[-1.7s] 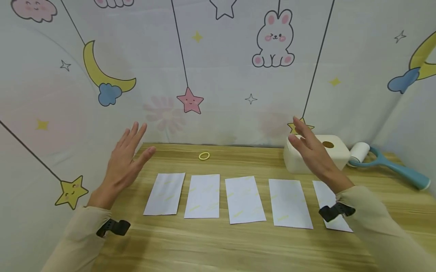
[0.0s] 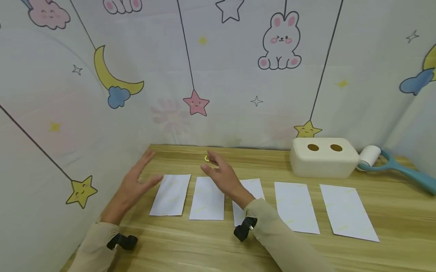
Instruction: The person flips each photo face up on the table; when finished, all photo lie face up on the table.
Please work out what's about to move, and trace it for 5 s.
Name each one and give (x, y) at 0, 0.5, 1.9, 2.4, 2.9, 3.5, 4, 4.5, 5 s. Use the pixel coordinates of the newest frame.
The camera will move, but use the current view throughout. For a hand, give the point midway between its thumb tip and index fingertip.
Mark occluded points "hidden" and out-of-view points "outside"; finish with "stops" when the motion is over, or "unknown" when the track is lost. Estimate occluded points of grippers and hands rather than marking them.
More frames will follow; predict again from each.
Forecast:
photo of silhouettes against a pink sky: (170, 195) (170, 195) (172, 193) (172, 193) (170, 193) (166, 196) (168, 194) (166, 182) (166, 178)
left hand: (156, 163) (162, 175) (170, 201) (169, 202) (168, 197) (174, 185) (169, 184) (158, 174) (153, 172)
right hand: (201, 157) (194, 164) (187, 186) (184, 189) (179, 188) (175, 188) (175, 189) (173, 186) (176, 180)

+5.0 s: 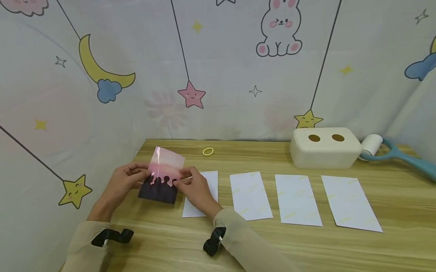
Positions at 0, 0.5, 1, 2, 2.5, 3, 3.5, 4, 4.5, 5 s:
photo of silhouettes against a pink sky: (163, 175) (163, 181) (163, 187) (162, 191) stops
left hand: (149, 169) (149, 177) (151, 184) (152, 188) (152, 188) (162, 180) (181, 182) (194, 192) (197, 199) (197, 200)
right hand: (174, 176) (175, 181) (175, 185) (173, 188) (172, 187) (186, 174) (204, 169) (215, 170) (217, 171) (217, 174)

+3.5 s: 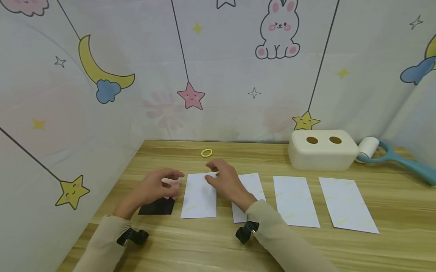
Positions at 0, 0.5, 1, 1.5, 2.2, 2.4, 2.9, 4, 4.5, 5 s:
photo of a red autumn forest stream: (200, 195) (200, 195) (200, 195) (200, 195) (201, 194) (201, 194) (200, 193) (196, 195) (194, 192) (195, 180)
left hand: (179, 183) (193, 194) (196, 200) (196, 201) (195, 200) (196, 201) (193, 203) (198, 183) (192, 183) (182, 171)
right hand: (203, 170) (214, 171) (215, 172) (216, 175) (211, 187) (211, 186) (212, 186) (201, 185) (200, 184) (202, 179)

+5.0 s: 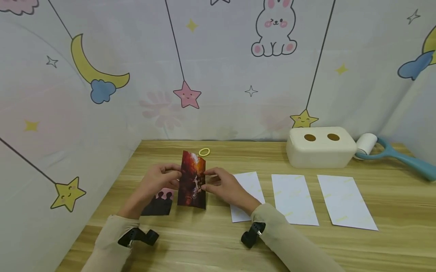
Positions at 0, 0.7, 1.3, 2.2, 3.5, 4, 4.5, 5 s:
photo of a red autumn forest stream: (192, 180) (196, 176) (196, 182) (196, 190) stops
left hand: (180, 171) (178, 169) (182, 176) (184, 184) (201, 175) (223, 186) (238, 201) (238, 206)
right hand: (200, 179) (206, 171) (205, 175) (204, 183) (218, 169) (243, 168) (255, 173) (257, 177)

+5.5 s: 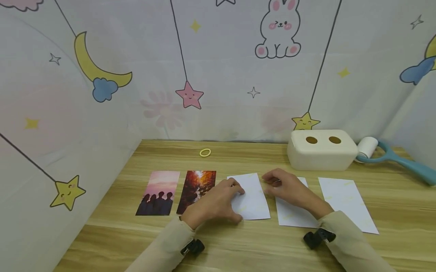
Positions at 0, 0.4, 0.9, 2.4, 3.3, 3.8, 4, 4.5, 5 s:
family portrait photo: (249, 196) (249, 196) (249, 196) (240, 194) (245, 181) (245, 183) (244, 185) (243, 189) (242, 191)
left hand: (238, 204) (238, 204) (239, 207) (238, 183) (229, 173) (226, 175) (226, 176) (225, 182) (226, 186)
right hand: (259, 183) (258, 190) (258, 187) (244, 186) (252, 174) (252, 175) (252, 177) (251, 182) (250, 184)

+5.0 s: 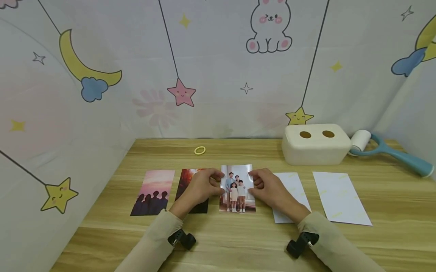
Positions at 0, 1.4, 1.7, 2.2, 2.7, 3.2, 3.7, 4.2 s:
left hand: (221, 183) (258, 185) (273, 191) (281, 204) (280, 206) (279, 205) (278, 202) (280, 205)
right hand: (245, 181) (277, 171) (287, 172) (292, 178) (293, 180) (297, 184) (299, 189) (296, 185)

